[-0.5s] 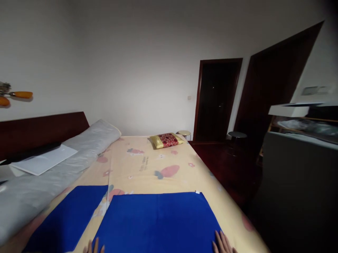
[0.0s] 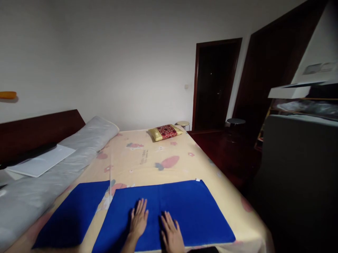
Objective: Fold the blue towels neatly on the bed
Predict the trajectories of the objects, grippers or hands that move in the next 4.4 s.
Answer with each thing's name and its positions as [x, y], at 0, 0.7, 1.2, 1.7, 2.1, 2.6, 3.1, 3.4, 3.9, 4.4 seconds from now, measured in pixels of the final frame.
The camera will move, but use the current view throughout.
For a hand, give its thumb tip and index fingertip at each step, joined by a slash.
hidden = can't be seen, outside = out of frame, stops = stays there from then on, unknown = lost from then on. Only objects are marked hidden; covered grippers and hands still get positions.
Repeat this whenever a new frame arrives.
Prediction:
blue towel with white tag: [161, 214] [166, 216] [167, 214] [167, 199] [157, 204] [178, 247] [170, 223] [172, 250] [165, 241] [160, 184]
left hand: [145, 211]/[145, 200] [160, 187]/[161, 183] [159, 185]/[161, 185] [150, 165]/[149, 169] [118, 183]/[118, 175] [129, 212]/[130, 202] [121, 211]/[123, 208] [111, 224]/[113, 221] [131, 189]/[130, 189] [138, 206]/[137, 206]
right hand: [164, 230]/[161, 216] [148, 191]/[147, 189] [145, 179]/[145, 178] [165, 200]/[166, 203] [198, 185]/[198, 191] [218, 195]/[213, 191] [218, 204]/[216, 202] [226, 209]/[225, 210] [196, 184]/[199, 187] [189, 198]/[190, 200]

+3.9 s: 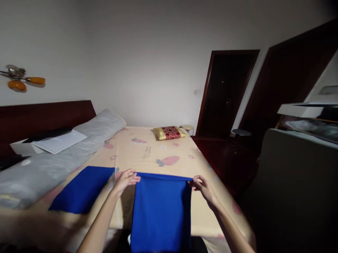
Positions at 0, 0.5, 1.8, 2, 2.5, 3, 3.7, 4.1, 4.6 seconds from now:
blue towel with white tag: [162, 214] [161, 174] [161, 200] [161, 199] [161, 198] [161, 197] [161, 193] stops
left hand: [139, 171]/[136, 172] [140, 189]/[139, 190] [155, 216]/[160, 203] [155, 217]/[160, 204] unknown
right hand: [193, 175]/[195, 180] [185, 188]/[185, 192] [160, 215]/[158, 204] [161, 218]/[158, 206] unknown

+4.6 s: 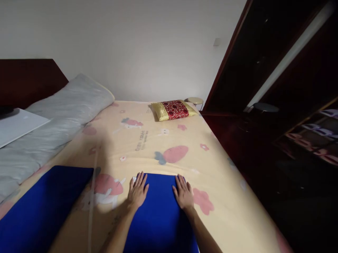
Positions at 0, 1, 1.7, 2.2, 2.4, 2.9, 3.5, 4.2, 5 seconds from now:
blue towel with white tag: [161, 212] [161, 223] [159, 225] [160, 227] [159, 228] [159, 232] [160, 231] [160, 231] [162, 232]
left hand: [151, 187]/[150, 176] [132, 242]/[140, 224] outside outside outside outside outside outside outside
right hand: [170, 189]/[172, 178] [190, 237]/[186, 219] outside outside outside outside outside outside outside

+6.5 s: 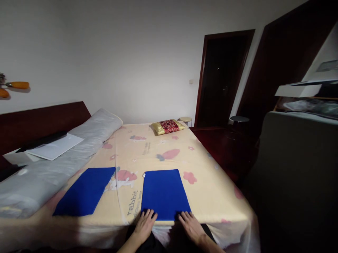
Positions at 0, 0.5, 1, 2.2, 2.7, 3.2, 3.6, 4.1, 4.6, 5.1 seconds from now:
left hand: [147, 223]/[157, 214] [144, 218]/[151, 213] [142, 221]/[146, 218] [153, 220]/[160, 215] [152, 219]/[158, 217] [148, 219]/[158, 209] [149, 217]/[154, 208] [165, 224]/[170, 211] [152, 213]/[156, 202] [148, 225]/[156, 207]
right hand: [185, 224]/[176, 217] [188, 215]/[185, 216] [191, 217]/[187, 213] [182, 231]/[171, 215] [181, 232]/[173, 221] [179, 226]/[172, 210] [180, 220]/[179, 207] [175, 229]/[168, 213] [178, 214]/[175, 205] [187, 224]/[178, 207]

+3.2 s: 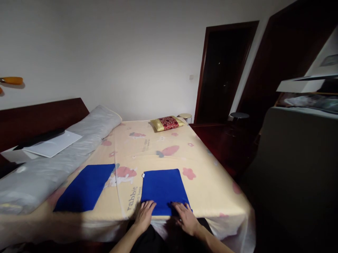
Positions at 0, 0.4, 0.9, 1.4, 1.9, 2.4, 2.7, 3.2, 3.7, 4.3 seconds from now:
left hand: [148, 214]/[157, 204] [148, 212]/[153, 203] [164, 219]/[169, 206] [151, 208]/[155, 198] [148, 219]/[155, 202] [148, 210]/[155, 202] [155, 206]/[159, 197] [141, 205]/[142, 195] [151, 207]/[152, 197] [150, 208]/[154, 199]
right hand: [178, 220]/[171, 205] [179, 215]/[178, 202] [174, 223]/[167, 207] [177, 209]/[173, 200] [185, 218]/[177, 202] [182, 210]/[177, 205] [174, 203]/[169, 200] [178, 204]/[177, 195] [176, 205]/[176, 194] [181, 207]/[175, 200]

